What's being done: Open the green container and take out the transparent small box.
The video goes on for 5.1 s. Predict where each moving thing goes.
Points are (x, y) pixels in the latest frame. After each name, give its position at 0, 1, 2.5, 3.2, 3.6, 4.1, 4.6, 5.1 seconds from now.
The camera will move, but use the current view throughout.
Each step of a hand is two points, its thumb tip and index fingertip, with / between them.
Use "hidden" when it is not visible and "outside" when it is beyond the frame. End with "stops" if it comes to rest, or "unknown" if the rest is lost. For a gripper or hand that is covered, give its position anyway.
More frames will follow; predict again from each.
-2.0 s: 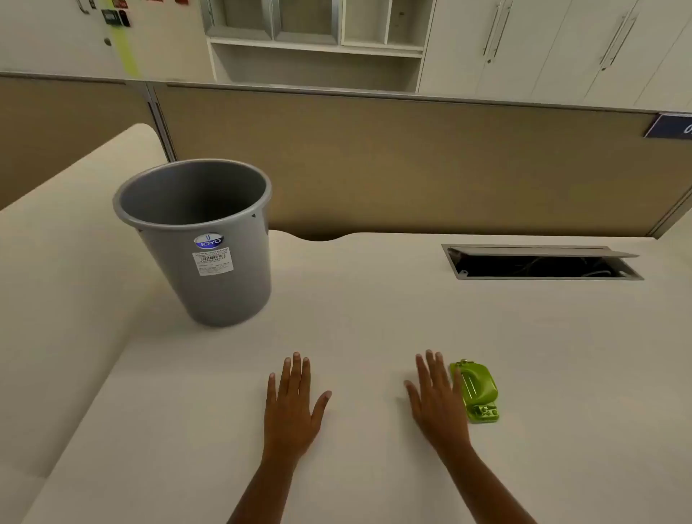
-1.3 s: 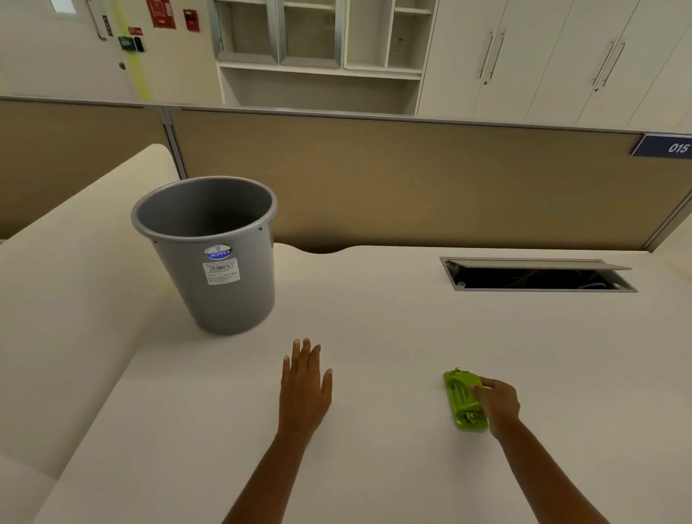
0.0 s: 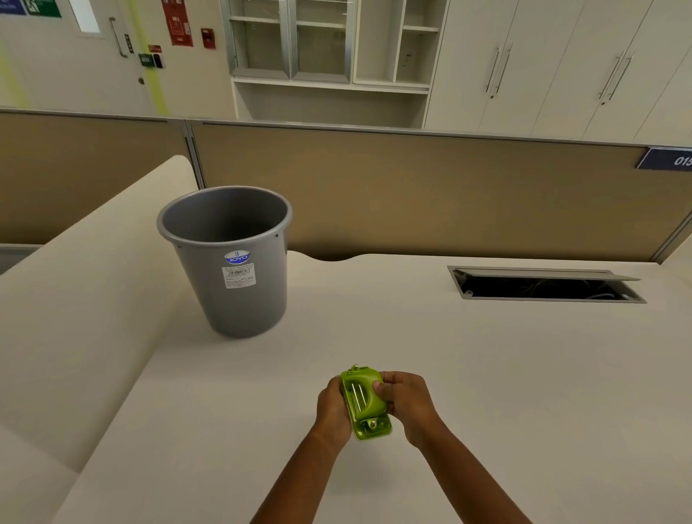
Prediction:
green plastic container (hole punch): (365, 402) (371, 403) (367, 384) (379, 365) (380, 364) (381, 361) (374, 378) (373, 373)
left hand: (346, 378)/(361, 385) (355, 366)/(375, 382) (344, 356)/(368, 363) (355, 370)/(382, 360) (354, 368)/(382, 359) (359, 365)/(382, 356) (350, 358)/(372, 344) (347, 360)/(374, 355)
right hand: (373, 388)/(365, 383) (386, 362)/(387, 384) (367, 362)/(364, 373) (384, 350)/(379, 354) (384, 348)/(380, 356) (386, 347)/(382, 358) (382, 359)/(375, 366) (385, 358)/(376, 362)

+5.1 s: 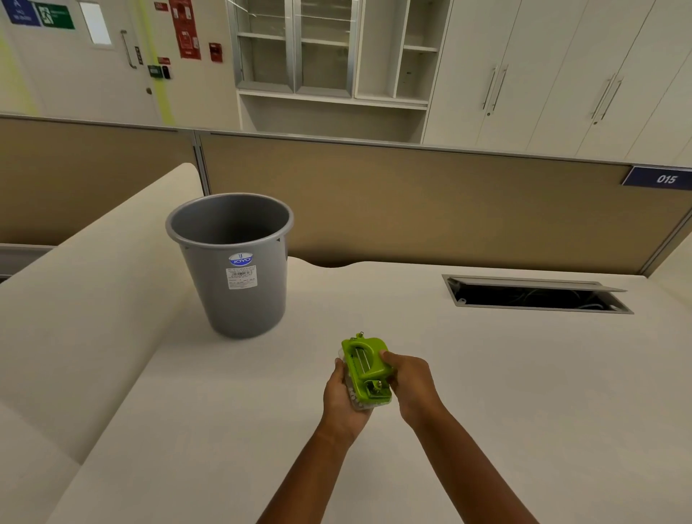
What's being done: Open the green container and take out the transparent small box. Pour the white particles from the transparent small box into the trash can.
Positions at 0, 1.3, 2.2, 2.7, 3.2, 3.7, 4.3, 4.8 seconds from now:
green plastic container (hole punch): (367, 370) hidden (418, 374) (426, 405) (429, 409) (431, 400) stops
small transparent plastic box: (356, 400) (373, 374) (359, 374) (354, 370) (357, 367) (362, 367) (351, 360) (328, 319)
left hand: (343, 359)/(368, 354) (355, 353)/(379, 346) (340, 353)/(372, 353) (334, 352)/(365, 349) (337, 349)/(367, 346) (340, 350)/(360, 354) (329, 346)/(343, 349) (277, 299)/(276, 292)

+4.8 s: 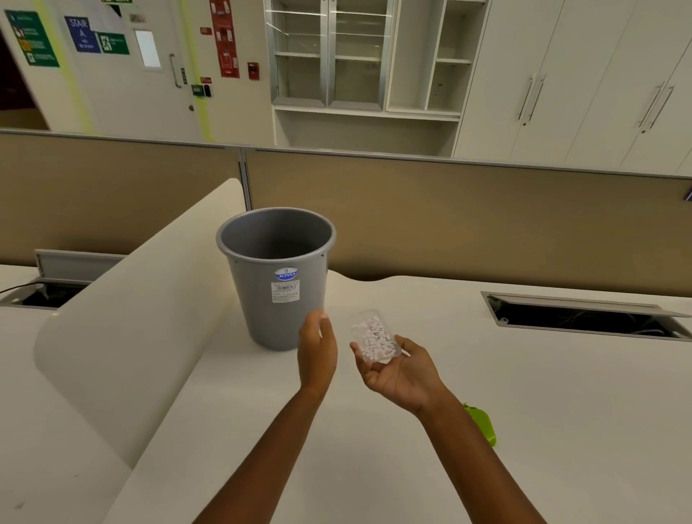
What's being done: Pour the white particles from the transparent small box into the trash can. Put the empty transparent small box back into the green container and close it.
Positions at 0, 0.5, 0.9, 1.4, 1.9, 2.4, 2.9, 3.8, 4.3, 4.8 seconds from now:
small transparent plastic box: (374, 338) (336, 262) (304, 230) (258, 238) (266, 249) (273, 238) (282, 221) (292, 225) (348, 293) (385, 399)
left hand: (323, 315)/(320, 308) (276, 256)/(239, 239) (278, 253)/(233, 239) (281, 253)/(226, 239) (281, 254)/(226, 239) (280, 253)/(225, 240) (279, 252)/(226, 238) (279, 254)/(227, 238) (299, 320)/(274, 306) (359, 383)/(395, 382)
right hand: (390, 336)/(362, 336) (348, 261)/(324, 260) (313, 225)/(300, 233) (262, 229)/(272, 240) (270, 241)/(276, 246) (286, 224)/(289, 228) (296, 231)/(298, 231) (308, 240)/(310, 233) (348, 315)/(352, 306) (393, 419)/(389, 412)

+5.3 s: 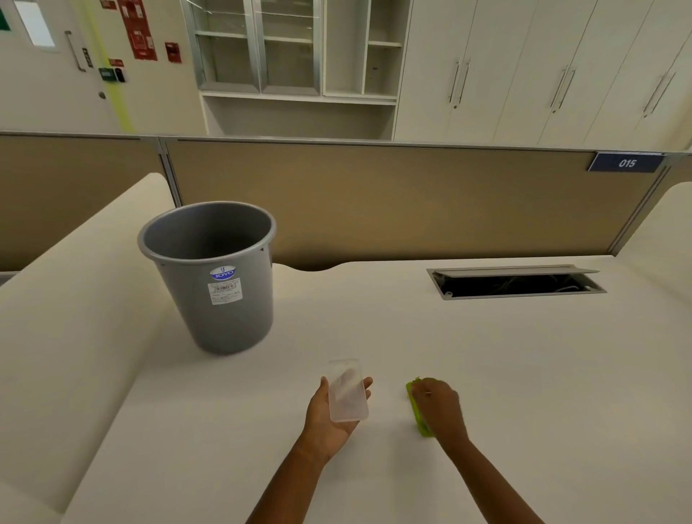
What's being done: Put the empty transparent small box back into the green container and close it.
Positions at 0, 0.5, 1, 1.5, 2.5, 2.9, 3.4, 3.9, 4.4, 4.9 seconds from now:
green plastic container (hole punch): (419, 408) (427, 407) (368, 393) (354, 399) (349, 401) (348, 397) (350, 397) (353, 395) (353, 402) (341, 398)
left hand: (328, 377)/(360, 376) (325, 379)/(354, 375) (328, 384)/(356, 378) (332, 386)/(362, 383) (335, 382)/(353, 381) (321, 376)/(355, 375) (318, 374)/(355, 373) (324, 366)/(357, 364) (329, 368)/(354, 371) (312, 374)/(334, 370)
right hand: (415, 389)/(414, 402) (435, 401)/(432, 411) (381, 385)/(372, 386) (364, 389)/(356, 391) (354, 401)/(349, 396) (362, 388)/(351, 379) (364, 390)/(352, 379) (367, 389)/(356, 378) (362, 392)/(352, 383) (369, 407)/(361, 414)

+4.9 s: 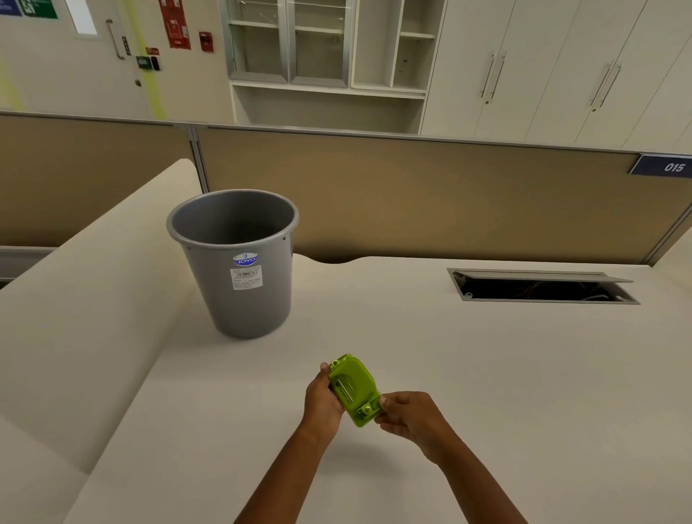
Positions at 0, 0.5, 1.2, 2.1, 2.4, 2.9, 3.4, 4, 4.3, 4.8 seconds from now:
green plastic container (hole punch): (355, 390) (365, 392) (370, 386) (376, 385) (378, 379) (397, 369) (396, 371) (369, 382) (360, 380) (370, 377)
left hand: (326, 365)/(348, 362) (338, 369)/(357, 367) (347, 357)/(363, 349) (352, 353)/(373, 351) (355, 356)/(381, 354) (380, 396)/(393, 384) (376, 390)/(391, 388) (366, 398)/(373, 378) (360, 394)/(365, 377) (369, 390)/(374, 376)
right hand: (381, 402)/(373, 408) (391, 409)/(383, 411) (371, 382)/(370, 382) (378, 377)/(375, 383) (382, 368)/(376, 374) (399, 359)/(395, 364) (397, 361)/(395, 368) (389, 380)/(385, 371) (388, 400)/(378, 397) (402, 398)/(390, 396)

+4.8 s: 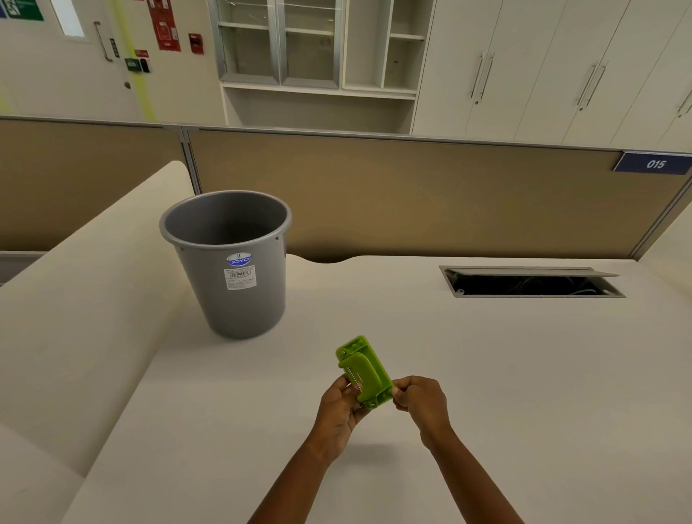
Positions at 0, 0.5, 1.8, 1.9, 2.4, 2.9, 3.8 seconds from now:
green plastic container (hole punch): (364, 373) (352, 369) (367, 372) (371, 374) (380, 393) (414, 405) (430, 391)
left hand: (363, 386)/(368, 371) (358, 392)/(363, 372) (363, 383)/(368, 369) (365, 384)/(370, 370) (364, 392)/(376, 389) (347, 402)/(349, 394) (335, 406)/(320, 380)
right hand: (396, 392)/(384, 391) (389, 388)/(376, 379) (388, 370)/(381, 377) (391, 357)/(381, 366) (385, 384)/(384, 394) (416, 397)/(420, 408) (438, 383)/(438, 391)

